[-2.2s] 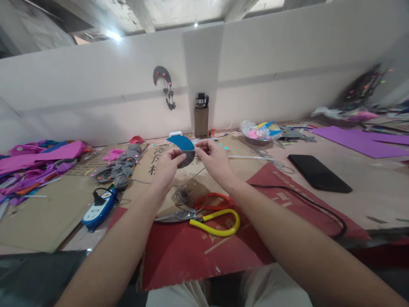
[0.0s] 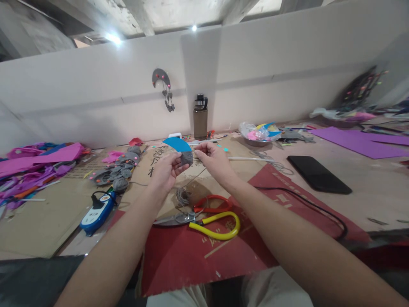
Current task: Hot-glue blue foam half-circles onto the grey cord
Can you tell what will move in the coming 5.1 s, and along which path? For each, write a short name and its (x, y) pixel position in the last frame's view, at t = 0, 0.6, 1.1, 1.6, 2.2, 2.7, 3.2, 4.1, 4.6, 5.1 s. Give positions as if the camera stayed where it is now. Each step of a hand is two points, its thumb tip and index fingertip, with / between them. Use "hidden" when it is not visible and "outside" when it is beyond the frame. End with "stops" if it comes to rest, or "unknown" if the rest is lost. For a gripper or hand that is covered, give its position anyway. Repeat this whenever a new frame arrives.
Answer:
blue foam crescent partly wrapped in grey cord: (181, 147) (120, 137) (146, 135) (177, 142) (181, 145) (181, 146) (180, 145) (169, 142) (172, 143) (166, 142)
grey cord bundle: (183, 197) (210, 175) (216, 208) stops
blue hot glue gun: (222, 158) (222, 158) (222, 158) (222, 158) hidden hidden hidden hidden hidden (212, 160)
left hand: (181, 154)/(181, 154) (124, 142)/(122, 140) (148, 142)/(146, 143) (179, 149)/(176, 152) (182, 152)/(180, 154) (180, 152)/(181, 151) (179, 151)/(178, 151) (172, 149)/(169, 151) (175, 150)/(172, 151) (169, 148)/(167, 151)
right hand: (196, 151)/(196, 151) (195, 153)/(196, 152) (194, 158)/(195, 160) (189, 155)/(192, 149) (195, 149)/(194, 152) (193, 152)/(195, 155) (193, 152)/(199, 156) (197, 147)/(199, 148) (194, 154)/(194, 161) (212, 169)/(216, 168)

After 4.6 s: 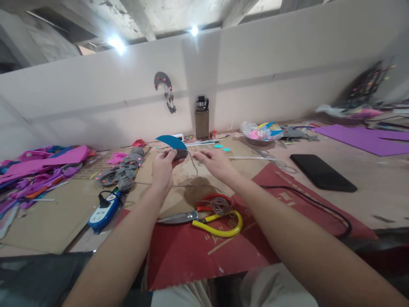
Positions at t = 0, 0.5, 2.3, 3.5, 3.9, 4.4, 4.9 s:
blue foam crescent partly wrapped in grey cord: (174, 143) (169, 142) (162, 143) (166, 141) (175, 141) (177, 143) (182, 143)
blue hot glue gun: hidden (214, 160) (200, 147) (220, 155) (229, 157) stops
left hand: (177, 150)/(174, 151) (172, 148)/(170, 151) (166, 148)/(163, 151) (169, 147)/(167, 151) (177, 148)/(176, 151) (181, 149)/(178, 152) (183, 150)/(184, 152)
right hand: (196, 153)/(197, 161) (214, 169)/(218, 168) (198, 158)/(196, 155) (221, 157)/(227, 155) (186, 155)/(193, 148) (196, 147)/(197, 151) (194, 149)/(196, 154)

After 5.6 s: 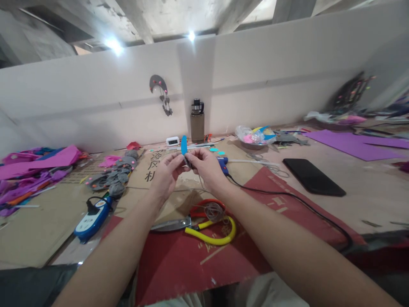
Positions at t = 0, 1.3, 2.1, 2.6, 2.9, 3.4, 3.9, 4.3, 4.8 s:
blue foam crescent partly wrapped in grey cord: (184, 148) (180, 148) (165, 141) (163, 143) (169, 144) (171, 145) (170, 144) (169, 142) (167, 143)
blue hot glue gun: (222, 163) (222, 163) (213, 164) (201, 144) (192, 149) (190, 151) (190, 151) (192, 150) (195, 148)
left hand: (184, 157)/(186, 157) (171, 153)/(169, 156) (155, 148)/(154, 151) (156, 152)/(154, 155) (162, 151)/(161, 155) (165, 152)/(163, 154) (162, 151)/(162, 154) (161, 151)/(160, 154) (159, 151)/(158, 153)
right hand: (186, 154)/(191, 158) (185, 161)/(187, 164) (215, 170)/(217, 169) (200, 158)/(200, 149) (190, 161)/(191, 154) (190, 163)/(190, 153) (191, 163)/(191, 155) (192, 161)/(193, 153) (193, 160)/(194, 153)

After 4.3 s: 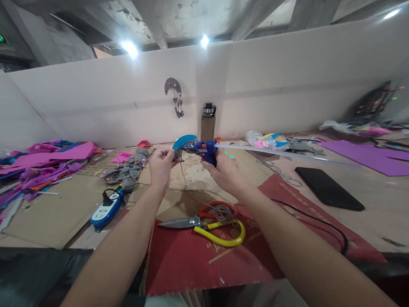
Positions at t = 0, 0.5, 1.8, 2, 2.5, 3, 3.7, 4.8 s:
blue foam crescent partly wrapped in grey cord: (183, 142) (181, 142) (198, 149) (199, 148) (199, 147) (199, 147) (189, 149) (193, 156)
blue hot glue gun: (206, 150) (209, 148) (235, 168) stops
left hand: (175, 149)/(173, 152) (173, 149)/(171, 152) (187, 153)/(185, 154) (188, 153)/(185, 155) (190, 154)/(186, 155) (190, 153)/(188, 155) (194, 159)/(194, 164) (199, 162)/(195, 163)
right hand: (204, 161)/(205, 154) (205, 160)/(207, 153) (201, 155)/(202, 157) (202, 154)/(202, 155) (203, 154)/(202, 156) (201, 155)/(204, 159) (197, 160)/(195, 161) (205, 158)/(203, 162)

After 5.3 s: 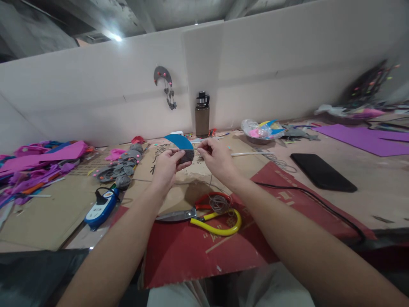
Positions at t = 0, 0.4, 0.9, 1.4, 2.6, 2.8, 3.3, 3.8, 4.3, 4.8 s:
blue foam crescent partly wrapped in grey cord: (183, 144) (183, 143) (164, 139) (122, 135) (165, 136) (164, 137) (166, 136) (166, 136) (166, 135) (163, 134)
blue hot glue gun: (228, 158) (228, 158) (228, 158) (228, 158) (212, 133) (205, 135) (199, 143) stops
left hand: (186, 151)/(183, 152) (185, 149)/(182, 151) (166, 145)/(164, 146) (128, 140)/(128, 142) (169, 144)/(166, 146) (169, 144)/(165, 145) (172, 144)/(169, 146) (172, 144)/(168, 145) (171, 144)/(168, 145) (167, 142)/(163, 143)
right hand: (200, 149)/(199, 151) (201, 148)/(200, 151) (197, 153)/(196, 157) (211, 137)/(210, 144) (206, 148)/(204, 140) (200, 148)/(198, 141) (196, 155)/(194, 143) (196, 155)/(196, 144) (196, 155)/(196, 145) (199, 153)/(199, 143)

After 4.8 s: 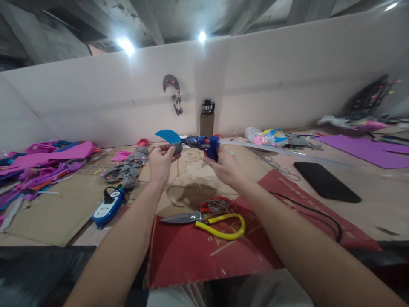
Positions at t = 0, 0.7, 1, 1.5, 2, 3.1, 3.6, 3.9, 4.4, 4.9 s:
blue foam crescent partly wrapped in grey cord: (171, 137) (183, 142) (187, 143) (190, 145) stops
blue hot glue gun: (209, 145) (235, 161) stops
left hand: (175, 145)/(171, 146) (183, 150)/(181, 148) (187, 151)/(184, 149) (191, 151)/(187, 152) (192, 151)/(189, 153) (191, 152)/(188, 152) (192, 152)/(191, 152) stops
right hand: (205, 157)/(205, 147) (212, 155)/(217, 156) (188, 160)/(194, 154) (204, 151)/(204, 152) (206, 150)/(207, 153) (205, 151)/(206, 152) (205, 152)/(208, 154) stops

